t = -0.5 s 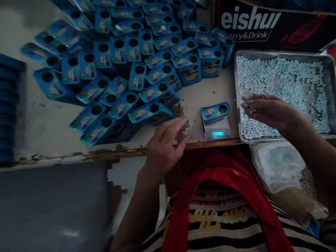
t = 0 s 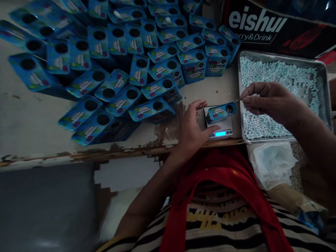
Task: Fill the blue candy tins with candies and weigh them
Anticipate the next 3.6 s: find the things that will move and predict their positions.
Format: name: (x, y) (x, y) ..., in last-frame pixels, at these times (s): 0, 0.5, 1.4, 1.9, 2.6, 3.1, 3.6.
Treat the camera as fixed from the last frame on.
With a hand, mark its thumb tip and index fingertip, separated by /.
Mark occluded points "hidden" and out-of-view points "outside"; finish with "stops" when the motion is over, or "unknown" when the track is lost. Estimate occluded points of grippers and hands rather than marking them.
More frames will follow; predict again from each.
blue candy tin: (221, 113) (222, 112) (250, 109) (250, 108) (225, 115) stops
left hand: (221, 126)/(204, 102) (221, 119)/(217, 108) (243, 111)/(243, 102) (241, 117)/(255, 116) (225, 122)/(214, 109) (187, 128)/(175, 116) (195, 127)/(183, 115)
right hand: (238, 100)/(243, 100) (251, 99)/(252, 96) (268, 107)/(264, 107) unknown

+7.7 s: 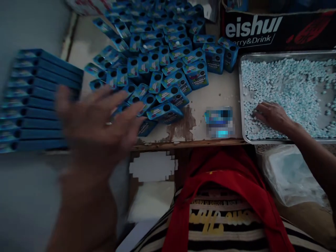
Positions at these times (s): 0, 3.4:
left hand: (160, 124)/(149, 107) (61, 52)/(37, 44)
right hand: (255, 113)/(256, 113) (207, 96)/(207, 99)

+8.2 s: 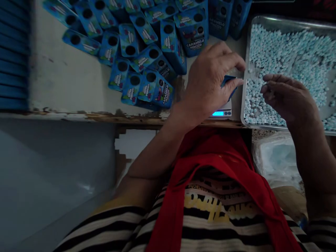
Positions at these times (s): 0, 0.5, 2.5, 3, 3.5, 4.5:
left hand: (242, 82)/(243, 70) (238, 82)/(239, 84) unknown
right hand: (264, 79)/(266, 80) (258, 75)/(258, 80) (231, 90)/(234, 89) (266, 105)/(277, 93) (289, 73)/(290, 85) (259, 33)/(253, 58)

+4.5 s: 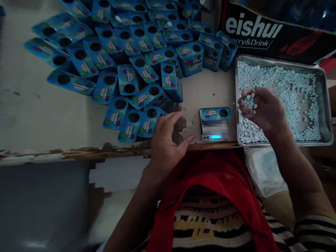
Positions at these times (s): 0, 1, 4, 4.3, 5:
left hand: (193, 133)/(184, 112) (190, 138)/(189, 122) unknown
right hand: (248, 82)/(244, 96) (260, 82)/(270, 92) (284, 94)/(283, 109) (262, 111)/(264, 110) (232, 107)/(231, 106)

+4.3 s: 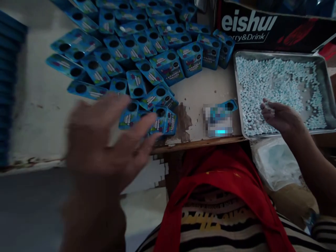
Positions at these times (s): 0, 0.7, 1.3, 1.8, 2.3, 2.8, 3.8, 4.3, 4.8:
left hand: (159, 140)/(150, 115) (203, 129)/(194, 113) (200, 130)/(197, 113) (200, 133)/(198, 119) (227, 118)/(227, 111) (237, 125)/(238, 120) (212, 139)/(213, 143) unknown
right hand: (264, 103)/(266, 101) (235, 99)/(234, 98) (232, 109)/(225, 108) (226, 105)/(231, 105) (252, 89)/(250, 108) (271, 92)/(240, 120) (250, 112)/(228, 129) (250, 117)/(250, 108) (247, 113)/(246, 109)

